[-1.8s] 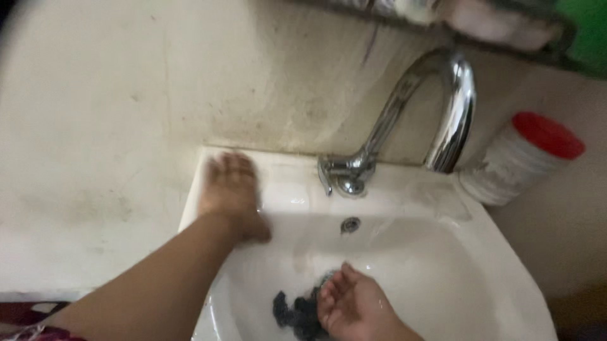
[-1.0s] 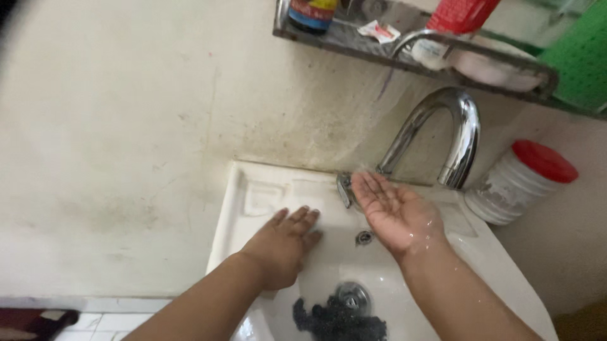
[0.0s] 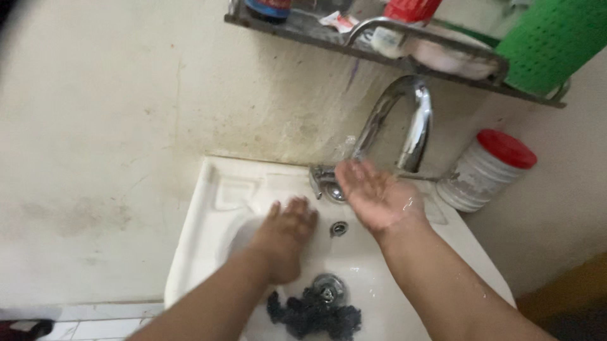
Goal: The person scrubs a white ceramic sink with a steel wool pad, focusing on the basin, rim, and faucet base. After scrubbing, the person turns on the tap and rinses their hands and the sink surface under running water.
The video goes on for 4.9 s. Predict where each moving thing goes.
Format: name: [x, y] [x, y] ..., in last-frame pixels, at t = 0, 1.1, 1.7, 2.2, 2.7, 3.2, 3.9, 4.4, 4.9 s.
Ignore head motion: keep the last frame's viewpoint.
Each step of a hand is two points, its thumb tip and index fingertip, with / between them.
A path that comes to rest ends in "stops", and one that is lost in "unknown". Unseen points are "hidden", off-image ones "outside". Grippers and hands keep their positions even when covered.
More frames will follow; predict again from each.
left hand: [291, 251]/[312, 211] [320, 225]/[333, 241] [307, 257]/[309, 263] [296, 264]/[304, 267] [294, 250]/[293, 252] [304, 217]/[319, 216] [322, 228]/[327, 227] [325, 232]/[327, 219] [325, 232]/[325, 218]
right hand: [383, 171]/[359, 159] [382, 226]/[398, 201] [374, 213]/[403, 193] [368, 195]/[383, 175] [306, 251]/[296, 247] [320, 209]/[317, 213] [320, 209]/[333, 173] [340, 194]/[345, 169] [382, 189]/[400, 167]

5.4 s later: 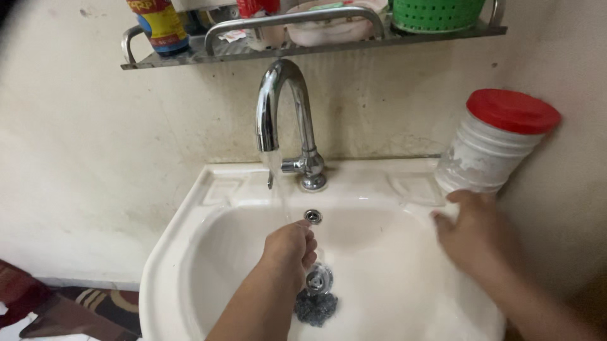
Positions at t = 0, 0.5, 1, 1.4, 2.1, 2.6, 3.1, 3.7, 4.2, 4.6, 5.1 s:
white plastic jar with red lid: [493, 145] [493, 145] [493, 145] [479, 131] [474, 134] stops
left hand: [305, 228]/[312, 224] [345, 223]/[344, 226] [477, 186]/[425, 149] [501, 149]/[450, 104] [380, 175]/[372, 170] [270, 206]/[284, 210] [310, 218]/[312, 211] [312, 229]/[318, 235] [308, 235]/[312, 239] [281, 237]/[291, 243] [310, 232]/[316, 224]
right hand: [436, 221]/[458, 204] [411, 223]/[455, 194] [423, 244]/[461, 210] [416, 213]/[435, 178] [387, 241]/[396, 201] [285, 209]/[273, 212] [318, 169]/[335, 158] [366, 193]/[390, 174] [360, 195]/[367, 179] [285, 247]/[281, 251] [318, 176]/[334, 167]

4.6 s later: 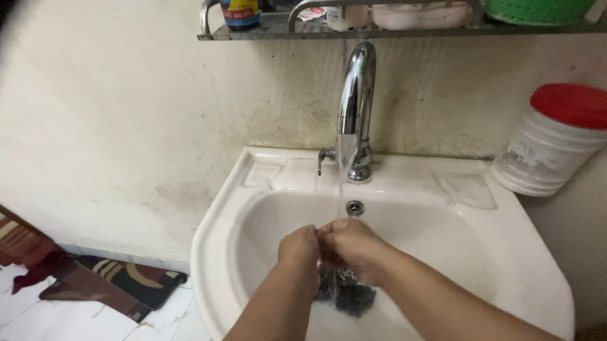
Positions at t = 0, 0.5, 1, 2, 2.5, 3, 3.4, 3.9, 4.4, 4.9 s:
left hand: [311, 227]/[319, 234] [347, 225]/[352, 217] [343, 248]/[348, 241] [313, 228]/[307, 214] [294, 203]/[288, 194] [254, 226]/[254, 219] [258, 266]/[214, 230] [247, 243]/[236, 198] [274, 213]/[273, 166] [326, 270]/[316, 264]
right hand: [318, 238]/[313, 241] [356, 168]/[370, 161] [445, 240]/[455, 189] [329, 333]/[334, 317] [330, 244]/[322, 248] [344, 215]/[341, 214] [363, 201]/[346, 196] [368, 226]/[365, 222] [367, 231]/[362, 227] [370, 205]/[367, 202]

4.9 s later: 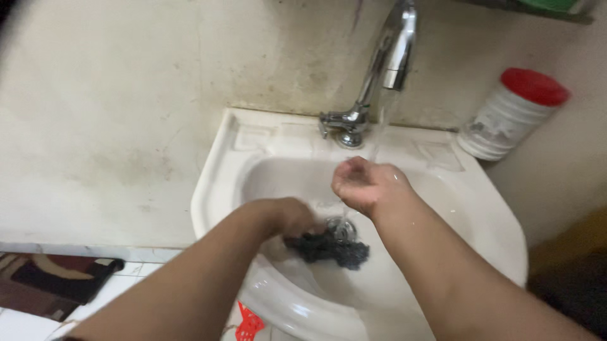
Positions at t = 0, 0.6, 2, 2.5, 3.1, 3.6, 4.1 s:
left hand: [324, 228]/[306, 225] [344, 158]/[361, 177] [264, 206]/[225, 152] [262, 182]/[262, 128] [265, 206]/[257, 175] [269, 215]/[257, 185] [290, 173]/[288, 130]
right hand: [360, 166]/[360, 162] [352, 150]/[337, 170] [373, 163]/[353, 147] [348, 186]/[343, 179] [362, 186]/[349, 173] [335, 200]/[328, 196] [330, 184]/[322, 179]

